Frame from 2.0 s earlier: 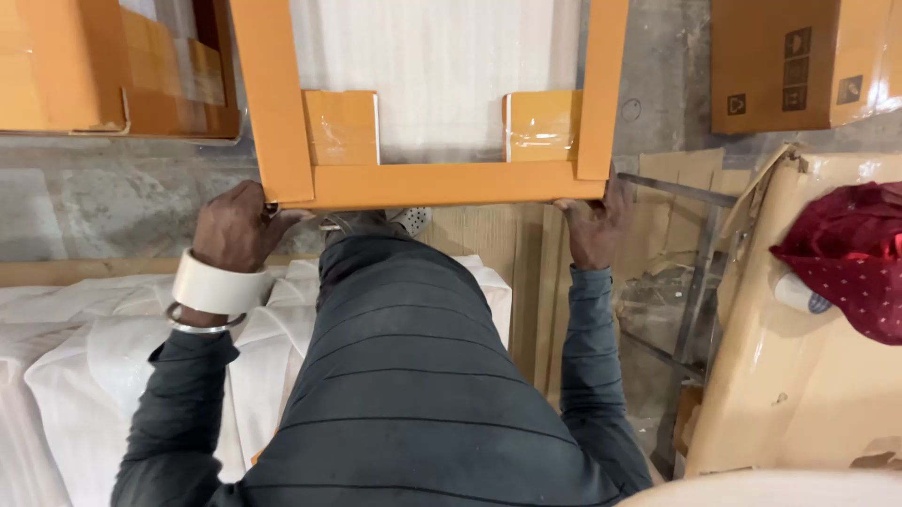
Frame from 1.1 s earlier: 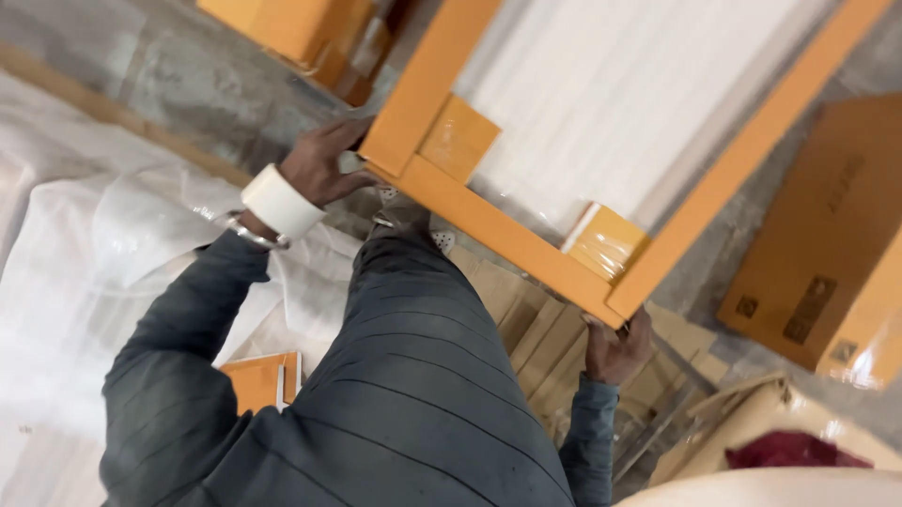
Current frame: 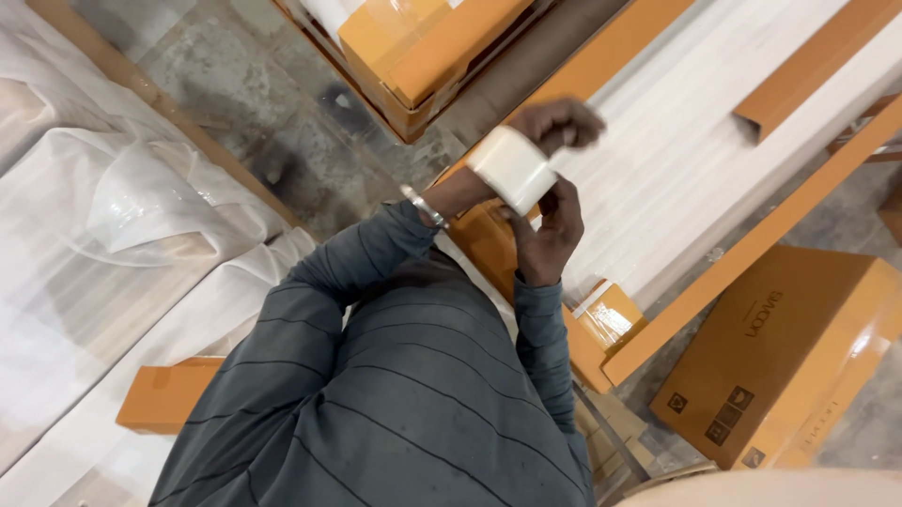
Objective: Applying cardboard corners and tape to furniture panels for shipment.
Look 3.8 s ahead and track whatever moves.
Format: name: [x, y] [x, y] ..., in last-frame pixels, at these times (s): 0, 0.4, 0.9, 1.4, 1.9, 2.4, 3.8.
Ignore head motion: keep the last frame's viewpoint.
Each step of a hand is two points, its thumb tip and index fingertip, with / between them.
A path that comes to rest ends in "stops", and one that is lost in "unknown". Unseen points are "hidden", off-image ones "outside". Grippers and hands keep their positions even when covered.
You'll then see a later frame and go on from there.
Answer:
roll of clear packing tape: [512, 169] [561, 154] [548, 166] [532, 160] [509, 182] [480, 177] [624, 301]
wrapped white furniture panel with orange cardboard edges: [691, 148] [691, 148] [691, 148] [691, 148] [691, 148] [691, 148] [592, 146]
left hand: [575, 137]/[586, 133] [552, 200]/[567, 174] [509, 153]/[499, 154] [506, 157]/[508, 153] [485, 143]/[466, 155] [433, 160]/[429, 174] [440, 124]/[440, 38]
right hand: [491, 206]/[534, 171] [554, 187]/[598, 166] [525, 193]/[574, 156] [511, 190]/[558, 142] [513, 215]/[539, 143] [471, 192]/[483, 142] [622, 310]/[635, 288]

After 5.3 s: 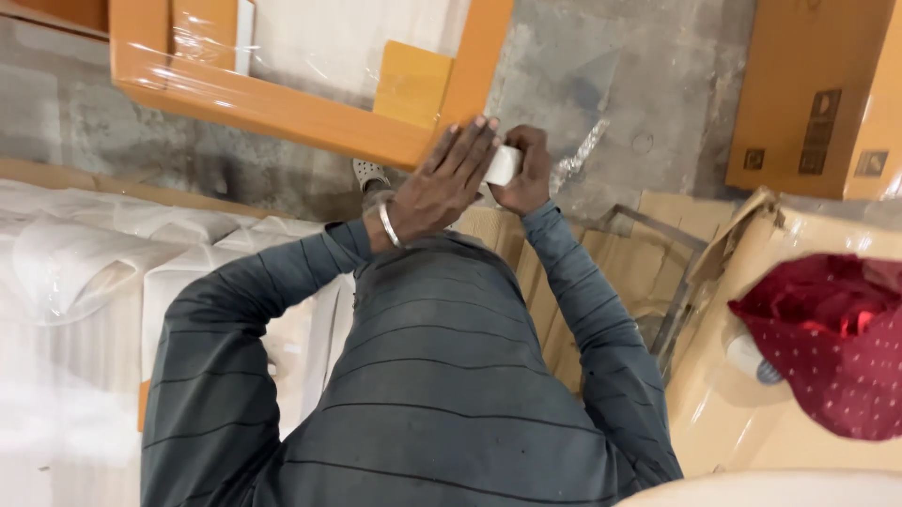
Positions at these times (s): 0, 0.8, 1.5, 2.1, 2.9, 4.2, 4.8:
roll of clear packing tape: [503, 165] hidden hidden [542, 210] hidden [370, 141] [411, 112]
left hand: [484, 192]/[494, 137] [515, 174]/[505, 146] [511, 188]/[507, 172] [503, 190]/[500, 179] [557, 170]/[562, 110] [368, 149]/[348, 95] [249, 36]/[271, 32]
right hand: [487, 160]/[511, 135] [504, 189]/[512, 139] [490, 197]/[495, 178] [531, 212]/[531, 206] [508, 171]/[515, 153] [381, 168]/[357, 120] [410, 178]/[390, 161]

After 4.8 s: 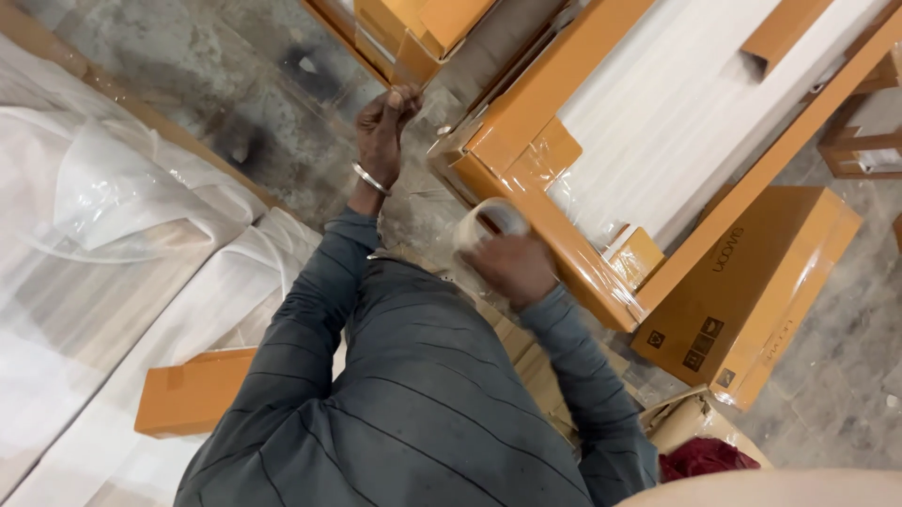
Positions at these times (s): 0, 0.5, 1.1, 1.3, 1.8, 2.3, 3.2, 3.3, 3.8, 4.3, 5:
roll of clear packing tape: [492, 230] [492, 231] [492, 236] [488, 232] [647, 344] [656, 313] [684, 271] [681, 263] [667, 268] [660, 272] [676, 294]
wrapped white furniture panel with orange cardboard edges: [684, 113] [684, 113] [686, 129] [628, 161] [676, 196] [617, 202] [736, 244] stops
left hand: [393, 97]/[409, 103] [458, 86]/[472, 79] [459, 139]/[491, 104] [440, 156]/[440, 136] [442, 143]/[473, 110] [428, 123]/[440, 94] [653, 320]/[664, 289] [647, 319]/[657, 296] [622, 324]/[631, 302] [631, 311]/[641, 291] [662, 263]/[658, 258]
right hand: [462, 273]/[455, 254] [469, 267]/[464, 255] [473, 277]/[459, 257] [472, 278]/[456, 253] [613, 355]/[620, 360] [631, 329]/[626, 329] [654, 299]/[651, 291] [643, 283]/[648, 278] [645, 289]/[642, 285] [647, 294]/[648, 274] [642, 255]/[654, 250]

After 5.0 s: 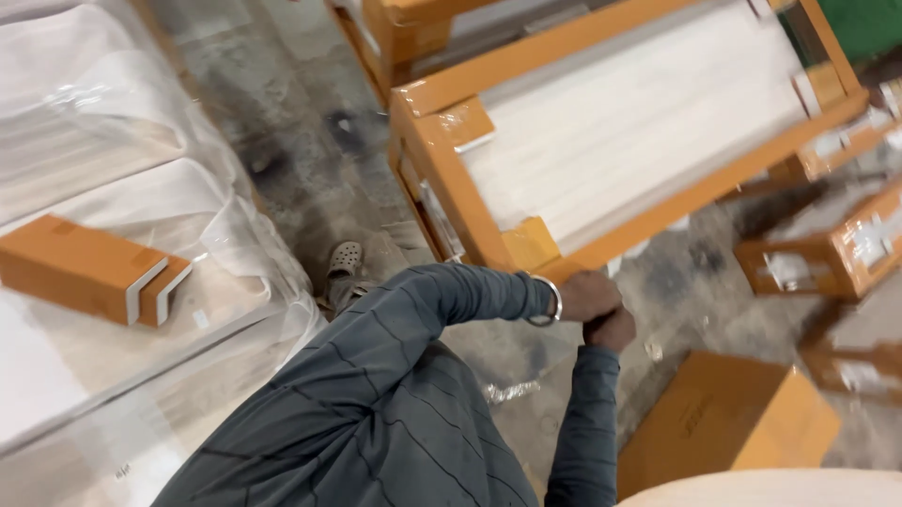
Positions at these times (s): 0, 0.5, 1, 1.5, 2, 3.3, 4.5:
roll of clear packing tape: [613, 333] [622, 351] [565, 313] [623, 279] [618, 294] [631, 313] outside
wrapped white furniture panel with orange cardboard edges: [627, 120] [627, 120] [627, 120] [627, 120] [579, 182] [638, 97] [541, 56]
left hand: [606, 305]/[603, 301] [614, 310]/[613, 305] [628, 265]/[638, 245] [535, 267]/[556, 225] [481, 110]/[458, 76] [499, 99]/[497, 76] outside
right hand: [592, 304]/[605, 302] [597, 333]/[598, 335] [549, 314]/[566, 307] [627, 283]/[641, 281] [609, 294]/[624, 293] [625, 305]/[654, 316] outside

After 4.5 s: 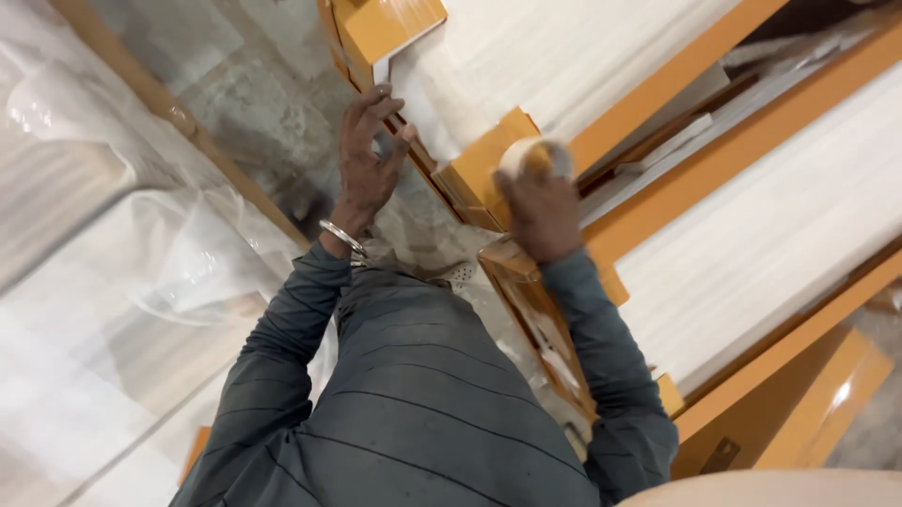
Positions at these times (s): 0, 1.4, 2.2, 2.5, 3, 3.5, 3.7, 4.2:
roll of clear packing tape: [536, 166] [588, 284] [579, 280] [578, 278] [598, 165] [608, 153] stops
short orange cardboard edge protector: hidden hidden [479, 77] [354, 122] [340, 74] [360, 60] [355, 64] [386, 105]
left hand: [411, 126]/[398, 103] outside [330, 11]/outside [209, 48]/[262, 19] [194, 4]/outside outside outside [300, 33]/outside
right hand: [525, 192]/[514, 170] [566, 274]/[588, 277] [564, 276]/[587, 278] [563, 275]/[586, 278] [574, 155]/[605, 143] [543, 131]/[619, 124] [548, 138]/[614, 121] [547, 142]/[612, 116]

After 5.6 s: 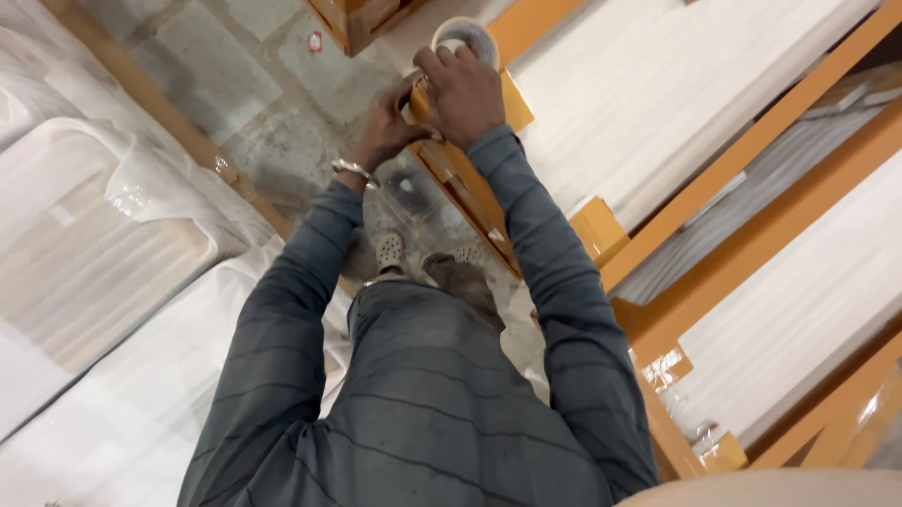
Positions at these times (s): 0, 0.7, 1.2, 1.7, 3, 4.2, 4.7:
roll of clear packing tape: [464, 49] [642, 316] [638, 307] [638, 317] [539, 235] [530, 228] [520, 231]
short orange cardboard edge protector: [476, 190] [493, 210] [505, 206] [488, 197] [538, 280] stops
left hand: [442, 140]/[427, 71] [439, 156]/[415, 72] [451, 158]/[435, 75] [450, 145]/[427, 70] [542, 266]/[556, 208] [523, 205]/[511, 203] [516, 200]/[511, 198]
right hand: [430, 87]/[424, 66] [615, 314]/[634, 319] [606, 311]/[628, 314] [608, 318]/[621, 309] [520, 264]/[522, 230] [520, 238]/[523, 189] [509, 240]/[516, 188]

